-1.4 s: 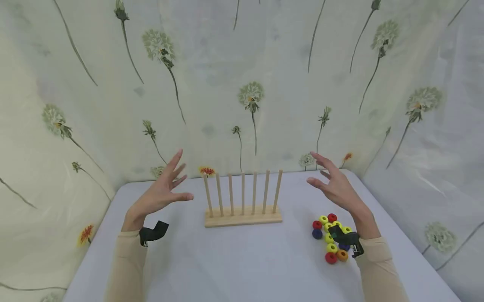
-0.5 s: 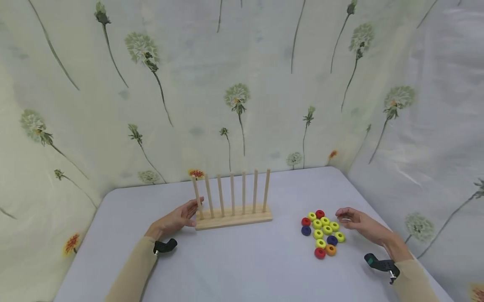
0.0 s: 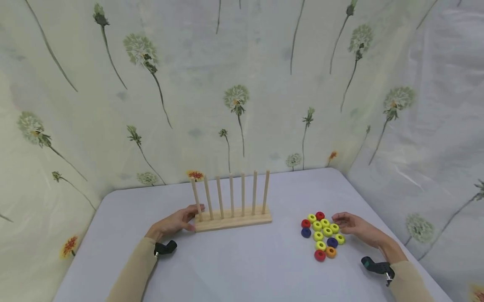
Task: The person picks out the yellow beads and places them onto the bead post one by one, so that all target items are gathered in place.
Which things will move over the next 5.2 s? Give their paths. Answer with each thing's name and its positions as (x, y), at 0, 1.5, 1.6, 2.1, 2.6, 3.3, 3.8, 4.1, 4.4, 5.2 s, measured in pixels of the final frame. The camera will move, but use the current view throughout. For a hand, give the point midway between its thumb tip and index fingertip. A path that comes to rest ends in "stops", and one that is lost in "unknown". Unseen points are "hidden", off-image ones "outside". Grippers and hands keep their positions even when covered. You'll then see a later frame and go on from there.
yellow bead: (334, 227) (333, 202) (330, 195) (294, 167) (271, 166) (266, 171) (263, 212) stops
right hand: (340, 221) (336, 199) (333, 193) (302, 166) (281, 165) (276, 170) (275, 172) (275, 172) (284, 174) (338, 218)

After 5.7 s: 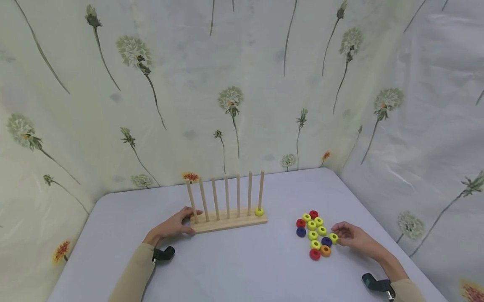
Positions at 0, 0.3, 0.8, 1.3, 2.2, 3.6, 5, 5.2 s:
yellow bead: (334, 237) (333, 237) (329, 221) (306, 195) (265, 166) (259, 209) stops
right hand: (339, 233) (337, 235) (332, 218) (310, 193) (272, 167) (282, 175) (327, 226) (327, 226)

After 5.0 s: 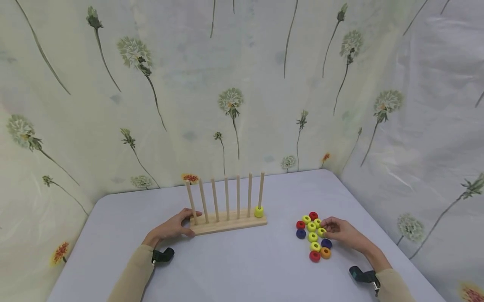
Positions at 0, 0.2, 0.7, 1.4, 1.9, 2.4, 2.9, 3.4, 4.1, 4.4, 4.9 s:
yellow bead: (321, 232) (321, 231) (322, 228) (301, 199) (277, 172) (265, 168) (263, 172) (259, 206) stops
right hand: (327, 227) (326, 228) (327, 225) (307, 197) (283, 172) (272, 168) (270, 171) (270, 173) (287, 178) (305, 190) (325, 210)

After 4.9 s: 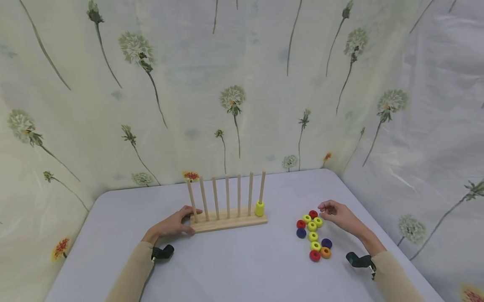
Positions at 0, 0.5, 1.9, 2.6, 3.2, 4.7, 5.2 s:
yellow bead: (318, 221) (318, 221) (282, 173) (266, 167) (264, 172) (261, 201) (261, 201)
right hand: (325, 209) (324, 218) (289, 173) (273, 167) (271, 172) (320, 213) (318, 222)

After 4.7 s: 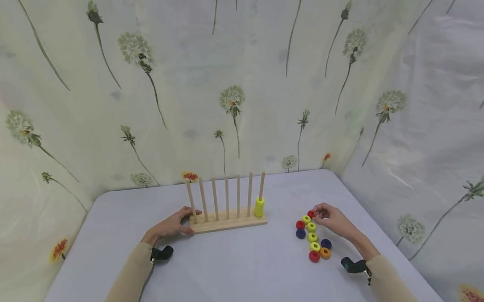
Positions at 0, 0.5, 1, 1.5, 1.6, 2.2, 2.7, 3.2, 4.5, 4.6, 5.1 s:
yellow bead: (312, 226) (311, 226) (313, 222) (309, 206) (304, 201) (275, 169) (264, 167) (264, 170) (260, 198) stops
right hand: (319, 213) (318, 222) (318, 221) (314, 204) (310, 199) (282, 169) (271, 168) (270, 171) (314, 201) (317, 203) (315, 215)

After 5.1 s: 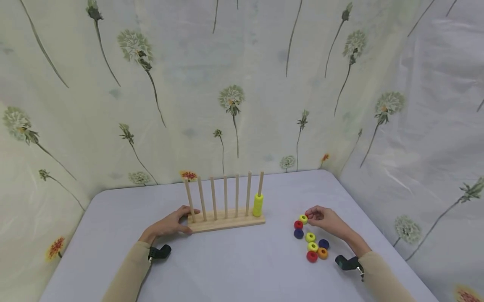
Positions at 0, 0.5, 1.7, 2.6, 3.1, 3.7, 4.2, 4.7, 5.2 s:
yellow bead: (303, 218) (303, 218) (294, 191) (262, 171) (259, 193) stops
right hand: (313, 215) (311, 214) (300, 191) (270, 172) (272, 172) (298, 197) (317, 222) (315, 232) (315, 230)

